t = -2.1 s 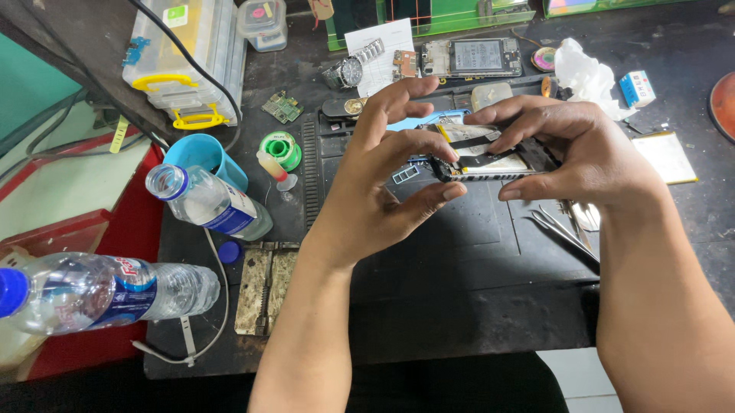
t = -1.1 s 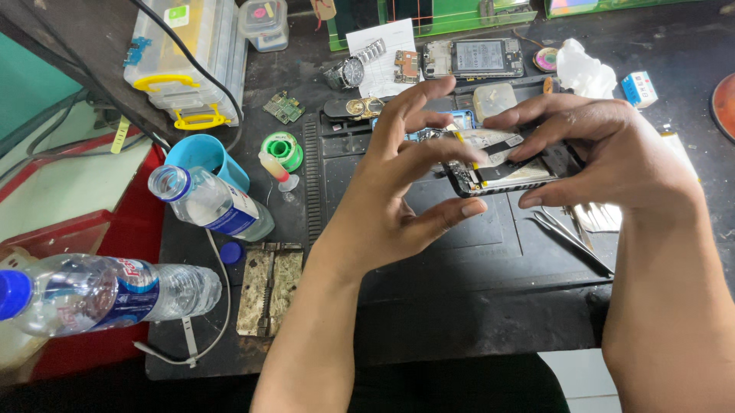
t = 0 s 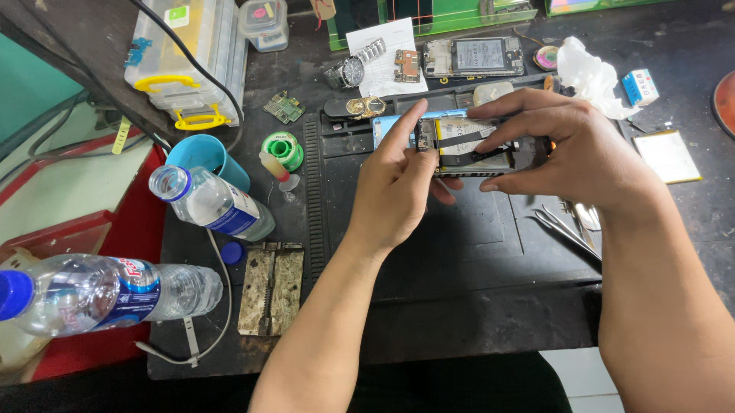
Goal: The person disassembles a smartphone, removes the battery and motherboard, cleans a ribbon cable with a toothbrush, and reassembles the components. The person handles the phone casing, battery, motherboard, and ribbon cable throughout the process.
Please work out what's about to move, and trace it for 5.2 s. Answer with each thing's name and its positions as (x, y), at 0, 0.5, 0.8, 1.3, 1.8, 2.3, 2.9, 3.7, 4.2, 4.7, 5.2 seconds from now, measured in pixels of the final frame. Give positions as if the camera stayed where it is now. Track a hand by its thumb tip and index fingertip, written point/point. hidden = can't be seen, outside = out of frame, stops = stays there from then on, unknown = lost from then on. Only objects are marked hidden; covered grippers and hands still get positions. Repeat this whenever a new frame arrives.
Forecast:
smartphone frame with screen and battery: (480, 147) (483, 136) (485, 134) (486, 132) (436, 120) (436, 121) (460, 134) (434, 137) (444, 147) (436, 144) (438, 145)
left hand: (430, 151)/(425, 100) (413, 143)/(421, 101) (422, 149)/(430, 117) (419, 146)/(422, 104) (400, 121)/(406, 83) (402, 118)/(396, 111) (393, 116)/(436, 113) (433, 149)/(429, 124) (444, 154)/(442, 134) (439, 150)/(430, 129) (438, 149)/(433, 129)
right hand: (487, 190)/(482, 148) (489, 183)/(493, 103) (491, 180)/(505, 94) (492, 181)/(507, 92) (460, 155)/(464, 135) (468, 125)/(460, 120) (509, 136)/(470, 137) (491, 115)/(486, 100) (463, 151)/(462, 126) (460, 140)/(463, 137) (467, 133)/(453, 127)

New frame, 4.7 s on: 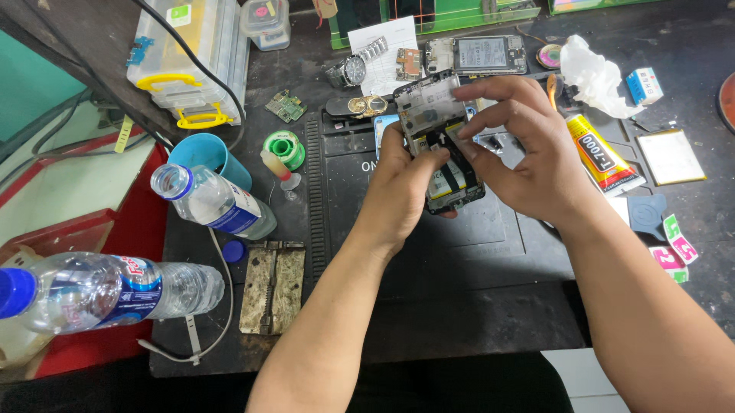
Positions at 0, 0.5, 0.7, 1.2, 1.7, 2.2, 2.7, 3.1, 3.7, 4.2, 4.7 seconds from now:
smartphone frame with screen and battery: (439, 142) (441, 143) (438, 142) (376, 125) (343, 118) (342, 117) (345, 116) (347, 118) (358, 115) stops
phone motherboard: hidden hidden hidden (439, 134) (439, 134) (439, 134) (439, 134) (439, 133) (464, 105) (473, 113) (479, 114)
small black speaker module: hidden hidden hidden hidden hidden (446, 136) (435, 202) stops
left hand: (442, 149)/(432, 127) (440, 148)/(436, 127) (437, 137)/(434, 121) (372, 103)/(369, 93) (308, 81)/(332, 88) (299, 80)/(323, 80) (303, 87)/(319, 95) (292, 77)/(319, 74) (295, 96)/(340, 68) (302, 95)/(349, 67) (301, 97)/(347, 66)
right hand: (463, 139)/(466, 135) (470, 131)/(456, 125) (466, 129)/(458, 119) (507, 91)/(503, 73) (461, 142)/(459, 122) (468, 151)/(470, 135) (452, 132)/(471, 122) (430, 158)/(462, 122) (448, 137)/(490, 76) (528, 98)/(428, 132) (535, 95)/(439, 130)

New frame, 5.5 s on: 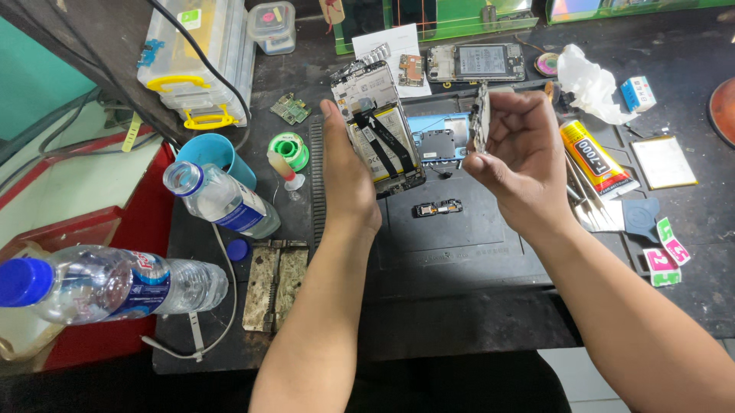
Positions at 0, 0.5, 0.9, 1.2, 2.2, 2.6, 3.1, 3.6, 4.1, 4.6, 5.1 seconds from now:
smartphone frame with screen and battery: (378, 128) (389, 131) (415, 143) (434, 156) (386, 131) (384, 131) (420, 147) (455, 163) (453, 163) stops
phone motherboard: (480, 119) (463, 127) (500, 100) (502, 86) (493, 94) (495, 93) (490, 93) (474, 111) (460, 123) (454, 127) (455, 130)
left hand: (324, 108)/(360, 81) (335, 108)/(369, 88) (370, 117)/(374, 111) (394, 124)/(395, 116) (328, 110)/(331, 103) (327, 110)/(329, 103) (372, 119)/(375, 112) (412, 131)/(420, 123) (408, 129)/(418, 120) (407, 130)/(415, 121) (433, 135)/(447, 135)
right hand: (471, 161)/(494, 108) (448, 158)/(457, 106) (514, 99)/(526, 108) (516, 97)/(530, 101) (514, 100)/(527, 105) (515, 98)/(529, 105) (508, 102)/(525, 84) (499, 107)/(505, 90) (490, 115)/(497, 103) (481, 120)/(490, 111) (477, 127)/(488, 115)

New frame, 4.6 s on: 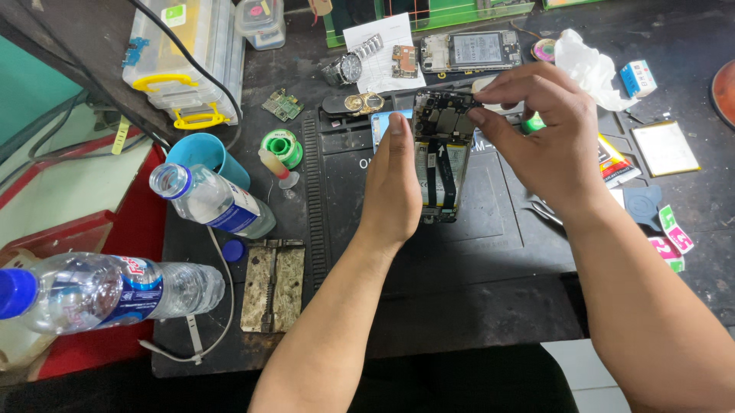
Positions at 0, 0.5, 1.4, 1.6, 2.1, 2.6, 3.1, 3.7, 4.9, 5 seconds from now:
smartphone frame with screen and battery: (441, 157) (443, 159) (445, 162) (444, 165) (448, 167) (436, 169) (449, 159) (456, 144) (447, 192) (449, 192)
phone motherboard: (446, 117) (446, 120) (449, 131) (447, 135) (450, 139) (431, 140) (427, 141) (458, 115) (459, 155) (459, 154)
left hand: (396, 121)/(406, 111) (424, 125)/(439, 125) (418, 117)/(430, 102) (420, 121)/(430, 115) (424, 123)/(432, 117) (445, 133)/(434, 119) (452, 144)/(441, 112) (448, 135)/(440, 104) (431, 140)/(437, 169) (432, 141)/(438, 170)
right hand: (473, 108)/(481, 98) (469, 116)/(480, 104) (464, 120)/(456, 118) (457, 127)/(454, 121) (471, 118)/(458, 126) (456, 137)/(445, 129) (449, 143)/(457, 145) (479, 125)/(480, 119) (458, 133)/(444, 127) (458, 129)/(446, 130)

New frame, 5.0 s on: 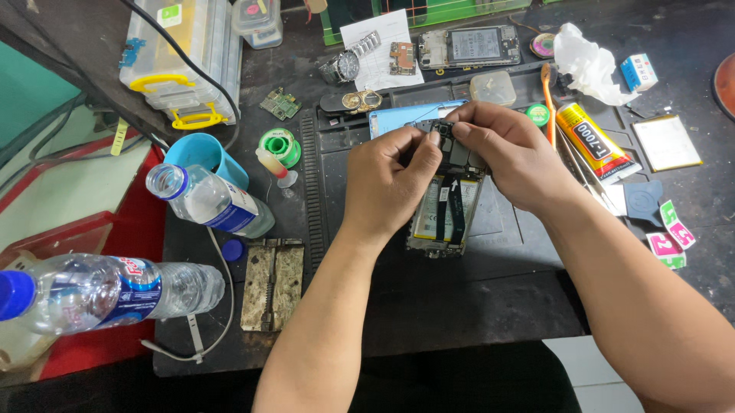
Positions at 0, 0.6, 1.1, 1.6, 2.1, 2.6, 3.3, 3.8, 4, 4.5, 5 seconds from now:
smartphone frame with screen and battery: (448, 189) (439, 167) (383, 144) (414, 153) (426, 194) (417, 213) (439, 213) (445, 211) stops
phone motherboard: (458, 150) (446, 131) (380, 104) (378, 122) (396, 180) (380, 206) (407, 214) stops
small black speaker module: (439, 199) (439, 199) (439, 199) (491, 180) hidden hidden hidden hidden hidden hidden hidden
left hand: (430, 138)/(436, 167) (426, 134)/(432, 139) (369, 97)/(374, 100) (371, 130)/(366, 89) (398, 183)/(398, 161) (396, 203)/(379, 181) (399, 243)/(387, 196) (357, 181)/(353, 158) (357, 180)/(357, 160) (363, 145)/(352, 143) (353, 159)/(359, 157)
right hand: (456, 126)/(444, 127) (467, 116)/(449, 120) (454, 135)/(450, 146) (493, 187)/(494, 184) (440, 238)/(424, 165) (493, 184)/(490, 177) (415, 130)/(413, 123) (385, 137)/(383, 131) (378, 133)/(387, 128) (401, 86)/(407, 86) (379, 133)/(384, 129)

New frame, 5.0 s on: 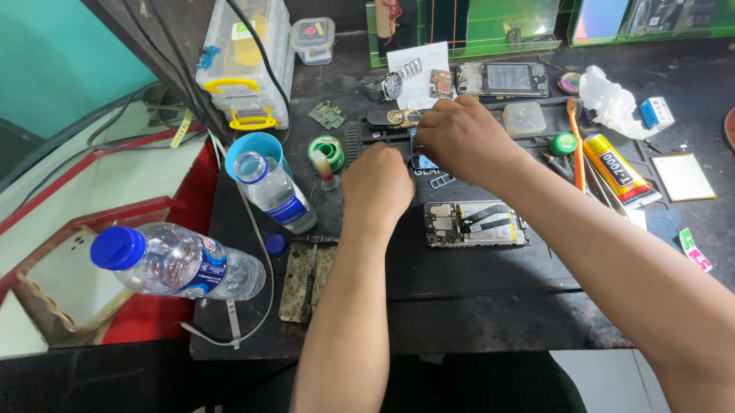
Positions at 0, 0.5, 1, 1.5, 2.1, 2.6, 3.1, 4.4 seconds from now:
thin black antenna cable: (451, 136) (465, 129) (480, 121) (483, 119) (488, 144) (492, 145) (524, 131) (496, 130)
left hand: (396, 169)/(400, 167) (399, 168)/(401, 160) (479, 138)/(484, 133) (505, 128)/(511, 123) (521, 147)/(515, 145) (529, 161)/(521, 131) (429, 121)/(499, 135) (503, 146)/(495, 128)
right hand: (421, 147)/(425, 145) (428, 133)/(429, 130) (520, 79)/(514, 90) (540, 117)/(524, 110) (522, 139)/(519, 140) (518, 140)/(519, 146) (581, 104)/(565, 112) (533, 123)/(537, 126)

